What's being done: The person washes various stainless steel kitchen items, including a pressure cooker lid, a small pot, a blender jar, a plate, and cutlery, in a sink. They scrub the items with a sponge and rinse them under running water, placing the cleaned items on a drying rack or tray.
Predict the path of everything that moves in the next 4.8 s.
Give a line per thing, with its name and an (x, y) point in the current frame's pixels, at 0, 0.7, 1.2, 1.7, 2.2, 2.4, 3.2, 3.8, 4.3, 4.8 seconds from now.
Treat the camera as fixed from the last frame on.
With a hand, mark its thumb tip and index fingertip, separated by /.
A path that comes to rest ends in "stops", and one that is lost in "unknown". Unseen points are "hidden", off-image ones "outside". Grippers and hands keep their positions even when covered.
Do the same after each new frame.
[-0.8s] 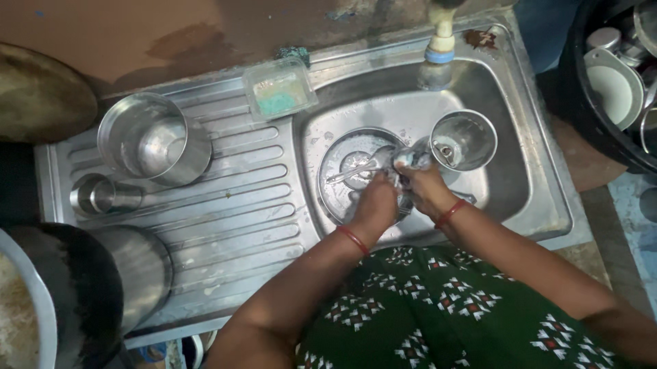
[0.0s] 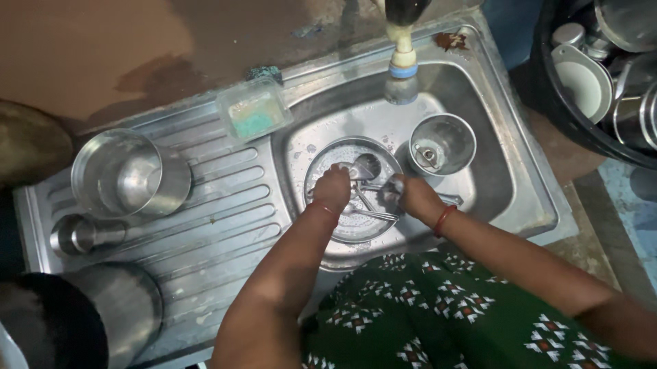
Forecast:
dark soapy scrubbing pad: (391, 192) (383, 179) (384, 171) (382, 172) (384, 136) (376, 177) (374, 168) (394, 155) (368, 162) (410, 118)
small steel tumbler: (86, 234) (86, 234) (86, 234) (86, 234) (86, 234) (86, 234) (66, 234) (280, 219) (368, 182) (409, 189)
large steel serving spoon: (358, 169) (363, 193) (372, 187) (368, 188) (368, 162) (354, 165) (382, 201) stops
left hand: (342, 181)/(343, 176) (356, 210)/(353, 202) (369, 200)/(368, 202) (371, 203)/(360, 202) (368, 201)/(358, 201) (358, 203)/(354, 206) (110, 218)/(86, 219) (262, 209)/(266, 203) (331, 152)/(360, 161) (375, 164)/(371, 162)
right hand: (392, 197)/(391, 181) (375, 191)/(377, 169) (379, 185)/(368, 168) (380, 191)/(363, 172) (381, 145)/(373, 129) (387, 139)/(372, 154) (380, 181)/(371, 153) (390, 160)/(395, 140) (368, 194)/(361, 149) (393, 145)/(398, 121)

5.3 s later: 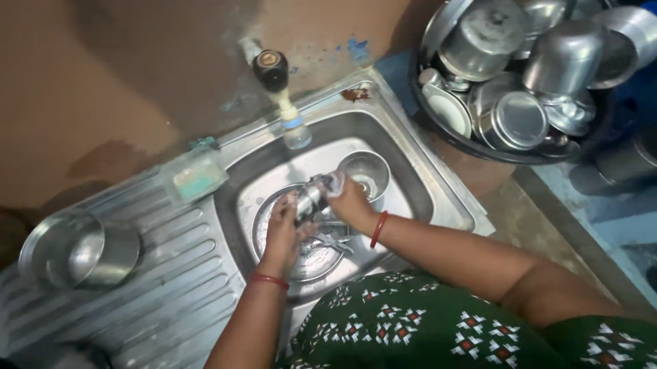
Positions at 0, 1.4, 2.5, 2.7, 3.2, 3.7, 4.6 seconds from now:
dark soapy scrubbing pad: (331, 184) (327, 217) (276, 178) (245, 203) (186, 256) (236, 261) (188, 239)
small steel tumbler: (311, 199) (311, 222) (286, 225) (264, 236) (207, 272) (183, 282) (173, 277)
left hand: (290, 197)/(298, 194) (306, 183)/(320, 198) (277, 225)/(269, 209) (256, 226)/(265, 223) (196, 274)/(203, 270) (192, 300)/(184, 298) outside
right hand: (316, 195)/(321, 182) (335, 225)/(332, 219) (262, 182)/(280, 182) (233, 218)/(232, 199) (192, 278)/(190, 271) (216, 243)/(220, 260) (173, 227)/(174, 237)

